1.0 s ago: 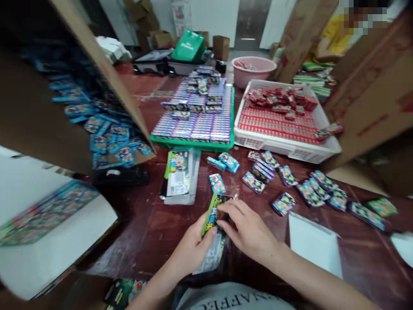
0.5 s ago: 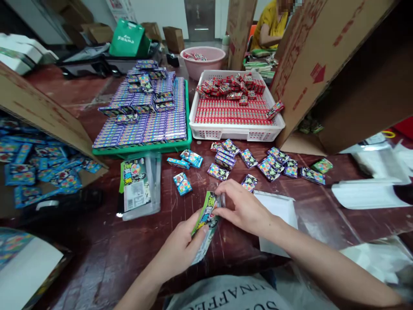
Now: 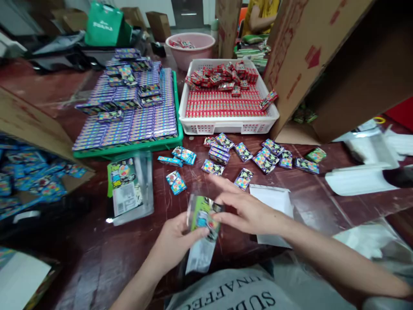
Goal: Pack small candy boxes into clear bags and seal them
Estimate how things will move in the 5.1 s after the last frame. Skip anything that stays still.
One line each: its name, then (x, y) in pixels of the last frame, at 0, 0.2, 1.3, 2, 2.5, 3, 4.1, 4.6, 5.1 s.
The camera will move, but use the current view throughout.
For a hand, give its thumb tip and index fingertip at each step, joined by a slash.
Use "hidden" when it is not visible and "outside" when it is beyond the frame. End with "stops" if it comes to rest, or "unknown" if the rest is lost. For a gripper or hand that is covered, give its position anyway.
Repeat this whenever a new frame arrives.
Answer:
clear bag with green and black printed card: (202, 234) (203, 219) (200, 231) (203, 238) (193, 234) (179, 245) (184, 234) (183, 229) (183, 224)
blue candy box: (176, 182) (176, 182) (176, 178) (212, 198) (209, 199) (207, 198) (203, 224) hidden hidden
purple candy box: (243, 179) (243, 179) (228, 198) (227, 196) (233, 189) (221, 201) (217, 219) (214, 210) (213, 208)
left hand: (207, 231)/(207, 216) (201, 212)/(199, 206) (182, 192)/(180, 161) (199, 243)/(210, 199) (190, 257)/(188, 221) (183, 263)/(171, 229) (189, 253)/(179, 218) (191, 244)/(180, 214) (188, 237)/(177, 210)
right hand: (216, 221)/(214, 208) (207, 206)/(211, 208) (232, 209)/(225, 186) (225, 216)/(216, 179) (223, 203)/(219, 175) (210, 211)/(210, 187) (222, 240)/(203, 207) (216, 225)/(210, 196) (212, 225)/(210, 200)

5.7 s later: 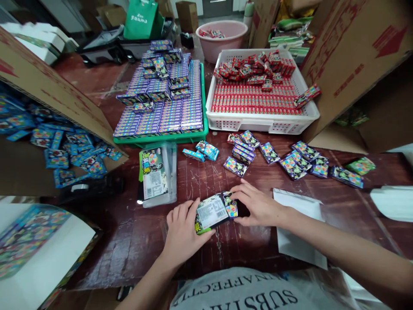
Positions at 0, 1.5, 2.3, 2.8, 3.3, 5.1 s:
small bunch of red candy boxes: (307, 96) (307, 96) (287, 100) (268, 114) (268, 114) hidden
left hand: (209, 228)/(200, 201) (247, 86)/(239, 73) (228, 101)/(223, 97) unknown

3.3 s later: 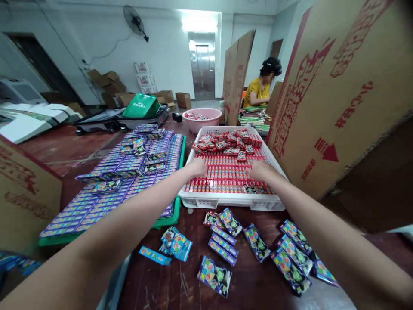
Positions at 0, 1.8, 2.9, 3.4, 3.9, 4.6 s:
red candy box: hidden hidden (220, 305) outside outside outside
green candy box: hidden hidden (352, 214) outside outside outside

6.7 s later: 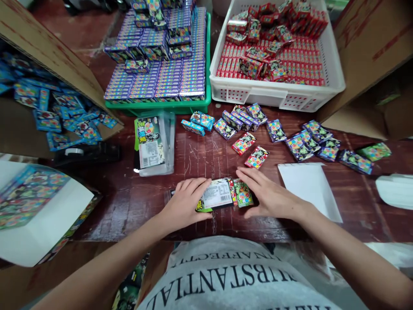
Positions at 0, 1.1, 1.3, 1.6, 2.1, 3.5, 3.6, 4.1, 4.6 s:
clear bag with green and black printed card: (206, 195) (229, 203) (229, 202) (226, 200) (228, 204) (254, 210) (255, 209) (254, 211) (239, 209)
left hand: (211, 214)/(213, 182) (226, 181)/(224, 166) (222, 177)/(220, 171) (219, 167)/(218, 163) (226, 175)/(225, 172) (287, 185)/(288, 187) (288, 186)/(289, 188) (288, 186)/(290, 189) (248, 181)/(246, 178)
right hand: (244, 214)/(235, 174) (246, 177)/(242, 170) (245, 178)/(252, 167) (242, 175)/(240, 170) (244, 174)/(249, 173) (309, 163)/(302, 160) (309, 164)/(304, 165) (308, 165)/(306, 157) (260, 179)/(265, 157)

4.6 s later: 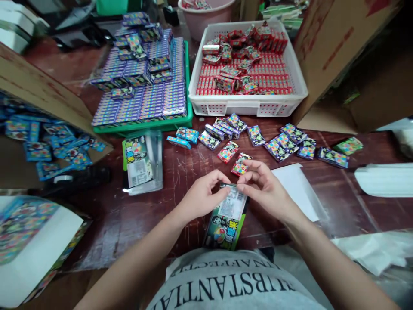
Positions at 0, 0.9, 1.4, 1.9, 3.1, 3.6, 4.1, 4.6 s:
clear bag with green and black printed card: (226, 219) (219, 220) (197, 180) (222, 211) (217, 224) (218, 223) (212, 228) (100, 247)
clear bag with green and black printed card: (138, 161) (138, 161) (138, 161) (138, 161) (138, 161) (138, 161) (138, 161) (135, 169)
left hand: (230, 190)/(228, 187) (218, 194)/(218, 190) (167, 189)/(152, 175) (208, 209)/(199, 174) (205, 196)/(207, 196) (208, 200)/(208, 200) (194, 207)/(197, 201) (71, 217)/(71, 212)
right hand: (239, 187)/(243, 165) (230, 192)/(227, 170) (227, 185)/(246, 159) (221, 187)/(232, 156) (220, 190)/(230, 158) (228, 196)/(222, 185) (206, 201)/(203, 199) (139, 197)/(134, 185)

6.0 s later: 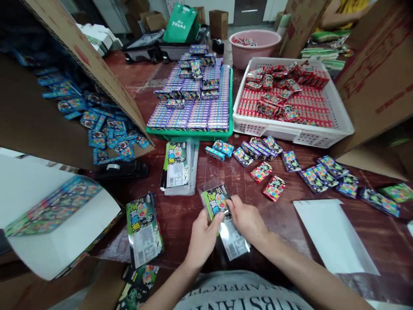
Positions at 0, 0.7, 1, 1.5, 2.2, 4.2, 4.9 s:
red candy box: (274, 188) (274, 188) (274, 188) (274, 188) (281, 186) (281, 210) (276, 214)
clear bag with green and black printed card: (225, 222) (232, 217) stops
blue candy box: (215, 153) (231, 167) (252, 207) (267, 213) (258, 218) (258, 218) (247, 215)
purple candy box: (243, 157) (251, 160) (278, 209) (275, 208) (273, 215) hidden (260, 216)
purple candy box: (314, 180) (314, 180) (314, 180) (314, 180) (317, 176) (326, 219) hidden
green candy box: (397, 192) (397, 192) (397, 192) (397, 192) (397, 192) hidden (290, 212)
left hand: (223, 215)/(220, 207) (227, 171)/(231, 169) (245, 203)/(256, 204) (266, 225)/(276, 190) (276, 203)/(282, 185) (285, 225)/(288, 191) (263, 240)/(272, 197)
right hand: (228, 204)/(229, 208) (249, 171)/(245, 149) (280, 202)/(283, 211) (279, 222)/(279, 199) (324, 187)/(303, 165) unknown

